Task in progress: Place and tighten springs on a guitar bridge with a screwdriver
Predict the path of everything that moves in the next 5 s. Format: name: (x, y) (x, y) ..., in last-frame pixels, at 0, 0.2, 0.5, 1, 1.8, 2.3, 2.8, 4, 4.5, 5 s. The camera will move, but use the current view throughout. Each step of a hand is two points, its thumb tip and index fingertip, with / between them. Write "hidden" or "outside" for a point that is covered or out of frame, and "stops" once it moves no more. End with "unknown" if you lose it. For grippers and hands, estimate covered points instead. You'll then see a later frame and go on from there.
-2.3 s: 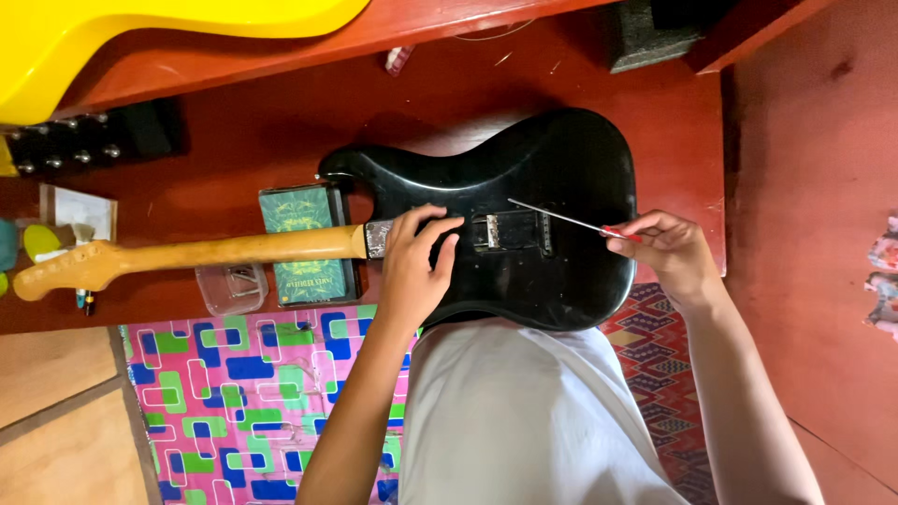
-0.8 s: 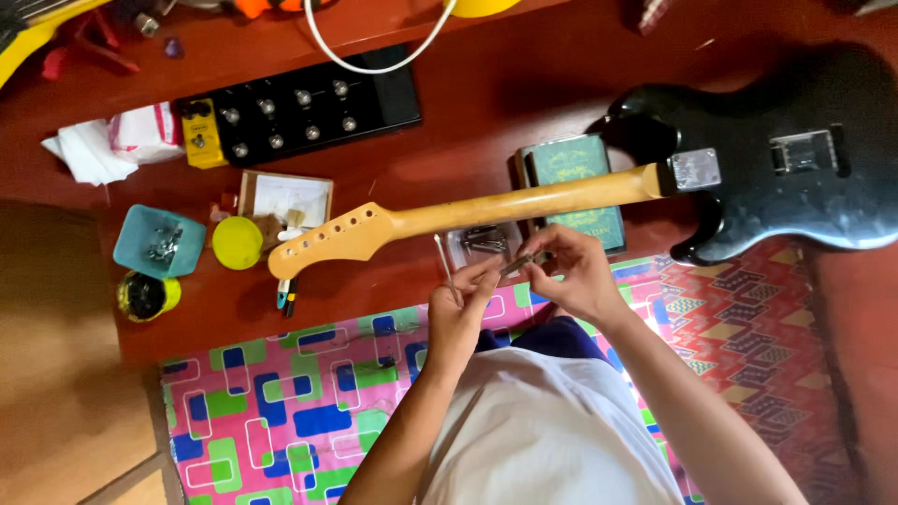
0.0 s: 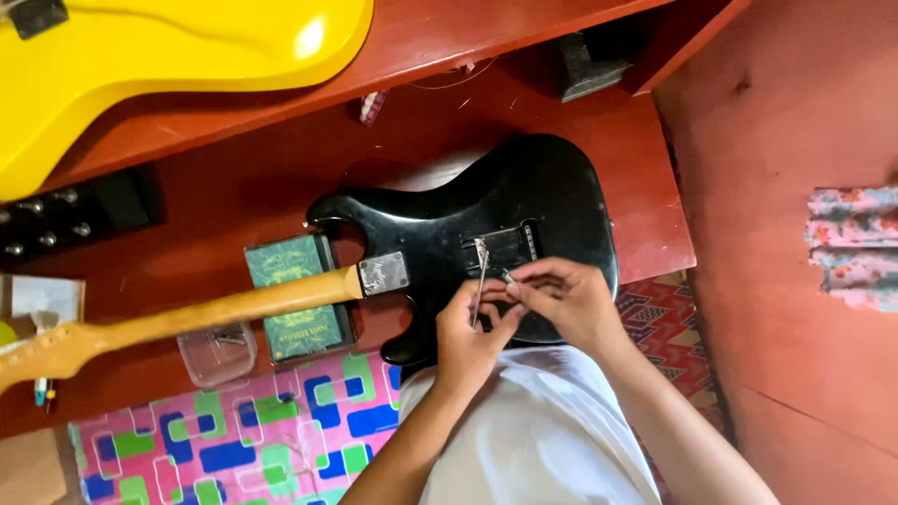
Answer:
red-handled screwdriver: (477, 299) (475, 273) (463, 261) (454, 261) (465, 259) (465, 258) (481, 257) (494, 238) (466, 247) (467, 247)
metal tremolo spring: (508, 278) (518, 266) (516, 256) (519, 248) (508, 258) (502, 260) (498, 264) (529, 243) (526, 234) (524, 235)
left hand: (523, 308)/(508, 287) (510, 271)/(502, 252) (503, 256)/(501, 250) (478, 260)/(476, 253) (473, 268)/(473, 261) (475, 269)/(473, 260) (486, 270)/(484, 259) (511, 255)/(497, 238) (476, 262)/(468, 250) (471, 262)/(468, 250)
right hand: (513, 294)/(514, 274) (528, 275)/(528, 254) (529, 262)/(514, 245) (535, 256)/(523, 246) (524, 263)/(515, 257) (516, 261)/(505, 255) (509, 267)/(501, 260) (543, 251)/(541, 246) (530, 252)/(541, 250) (531, 254)/(539, 259)

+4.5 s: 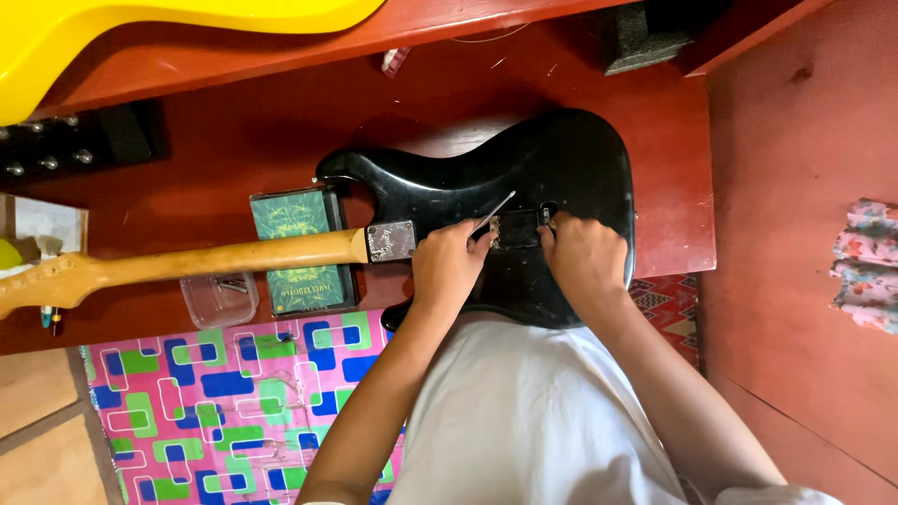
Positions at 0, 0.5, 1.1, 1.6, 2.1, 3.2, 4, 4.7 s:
metal tremolo spring: (546, 217) (544, 218) (558, 235) (550, 235) hidden (532, 230) (528, 235) (519, 242)
right hand: (547, 237)/(558, 236) (548, 239)/(555, 244) (548, 238)/(556, 250) (549, 246)/(556, 247) (575, 227)/(563, 238) (543, 245)/(520, 223) (541, 246)/(520, 230) (533, 251)/(517, 231)

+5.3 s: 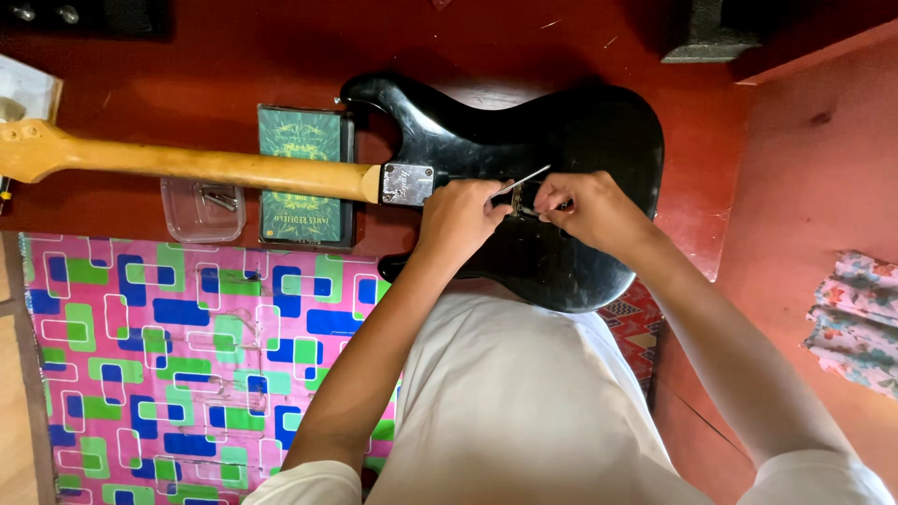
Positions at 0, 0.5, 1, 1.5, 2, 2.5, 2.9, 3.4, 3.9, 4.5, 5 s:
red-handled screwdriver: (505, 189) (504, 183) (504, 184) (506, 181) (481, 187) (222, 243) (95, 221) (124, 216) (414, 258) (468, 224) (476, 222)
metal tremolo spring: hidden hidden hidden hidden hidden hidden hidden (188, 225) (491, 232) (546, 192) (532, 194)
left hand: (504, 211)/(503, 198) (504, 207)/(505, 187) (506, 209)/(508, 184) (506, 206)/(510, 181) (492, 205)/(495, 183) (226, 256)/(238, 257) (97, 236)/(111, 240) (158, 234)/(162, 223) (453, 252)/(452, 238) (488, 226)/(490, 219) (497, 224)/(497, 219)
right hand: (549, 219)/(539, 208) (571, 199)/(576, 200) (567, 208)/(572, 201) (565, 206)/(573, 210) (586, 205)/(582, 193) (282, 258)/(278, 242) (244, 215)/(242, 221) (154, 225)/(148, 225) (462, 243)/(482, 203) (557, 211)/(550, 191) (550, 209)/(543, 199)

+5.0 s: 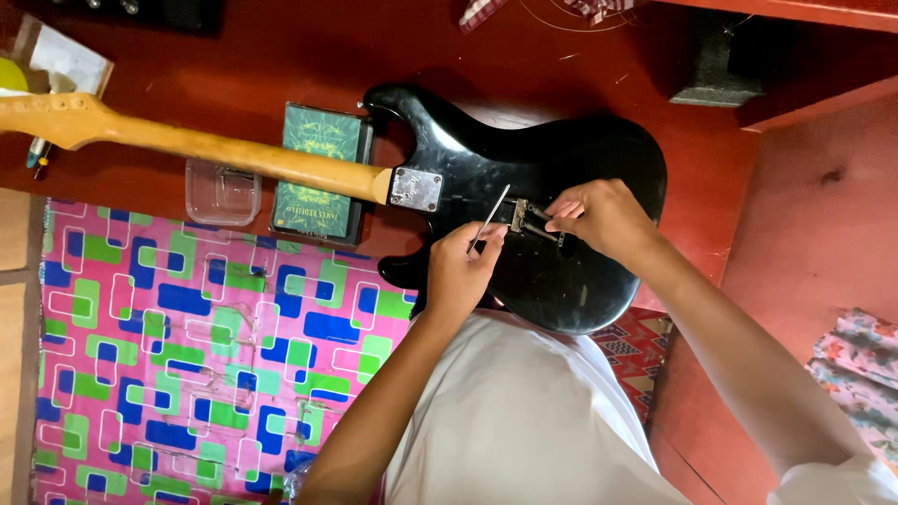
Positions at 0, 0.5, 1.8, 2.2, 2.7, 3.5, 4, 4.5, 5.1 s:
red-handled screwdriver: (481, 230) (505, 213) (407, 222) (151, 201) (120, 185) (351, 204) (525, 205) (519, 203) (517, 199)
metal tremolo spring: (539, 212) (535, 220) (548, 228) stops
metal tremolo spring: hidden hidden hidden hidden hidden (389, 212) (558, 211) (546, 212) (547, 218)
left hand: (501, 234)/(502, 229) (511, 219)/(512, 213) (408, 228)/(416, 219) (150, 208)/(163, 205) (115, 193)/(137, 187) (371, 215)/(378, 206) (540, 214)/(549, 208) (530, 217)/(535, 208) (523, 214)/(526, 208)
right hand: (555, 226)/(549, 217) (552, 227)/(547, 224) (564, 241)/(578, 225) (222, 214)/(224, 206) (207, 175)/(203, 182) (402, 228)/(408, 201) (564, 223)/(565, 226) (559, 220)/(559, 216) (565, 224)/(562, 225)

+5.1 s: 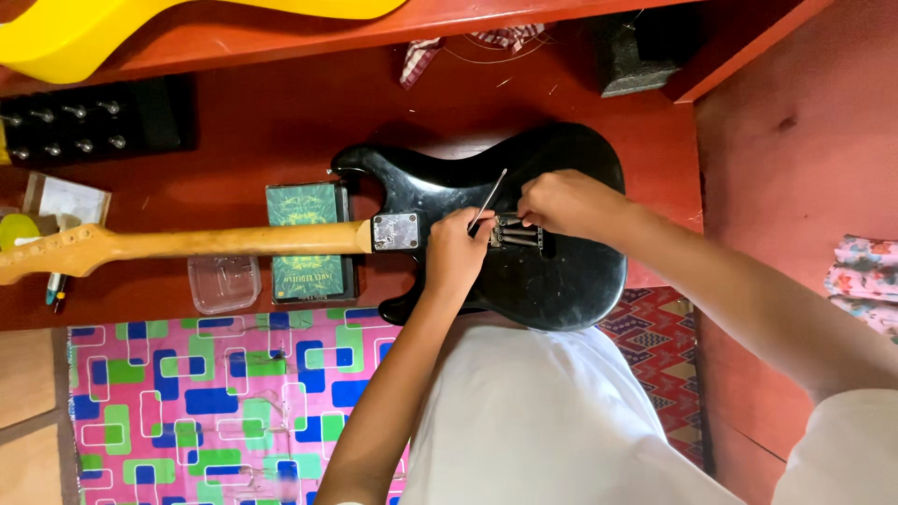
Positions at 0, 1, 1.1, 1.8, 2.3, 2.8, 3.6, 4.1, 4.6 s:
red-handled screwdriver: (481, 210) (499, 216) (500, 216) (478, 216) (479, 212) (542, 218) (612, 242) (599, 238) (600, 237)
left hand: (490, 223)/(492, 216) (499, 227)/(497, 225) (501, 227)/(498, 225) (485, 230)/(486, 224) (490, 213)/(503, 219) (558, 225)/(557, 198) (532, 245)/(529, 234) (526, 271)/(530, 229) (532, 277)/(529, 240)
right hand: (530, 221)/(527, 223) (563, 220)/(563, 212) (557, 223)/(555, 219) (539, 226)/(546, 224) (548, 229)/(546, 219) (588, 241)/(572, 232) (669, 225)/(636, 232) (650, 216)/(618, 219) (643, 213)/(616, 215)

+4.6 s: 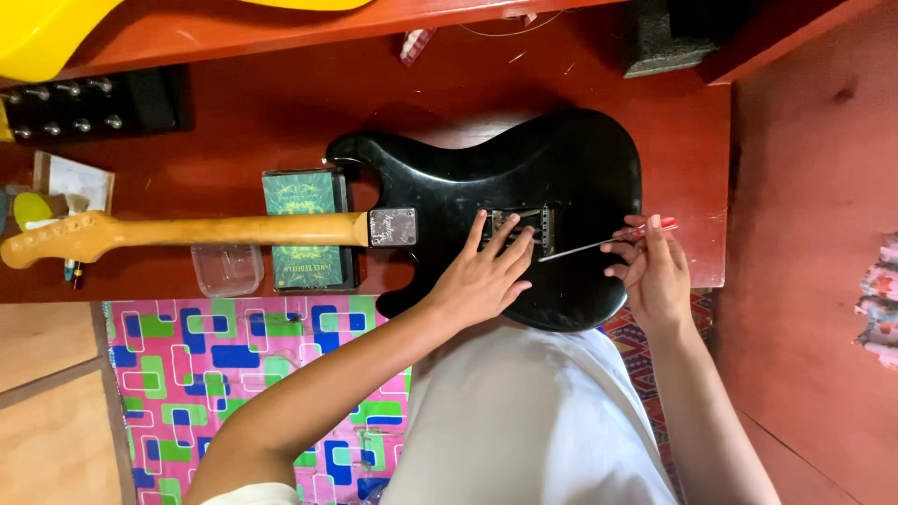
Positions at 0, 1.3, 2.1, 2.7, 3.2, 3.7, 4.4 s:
red-handled screwdriver: (609, 241) (556, 224) (586, 255) (565, 265) (561, 256) stops
left hand: (532, 285)/(531, 245) (559, 285)/(537, 244) (524, 241)/(525, 240) stops
right hand: (657, 220)/(628, 219) (589, 211)/(588, 206) (627, 252)/(625, 253) (600, 261)/(596, 258) (593, 254)/(592, 253) (601, 251)/(597, 251) (598, 244)/(593, 249)

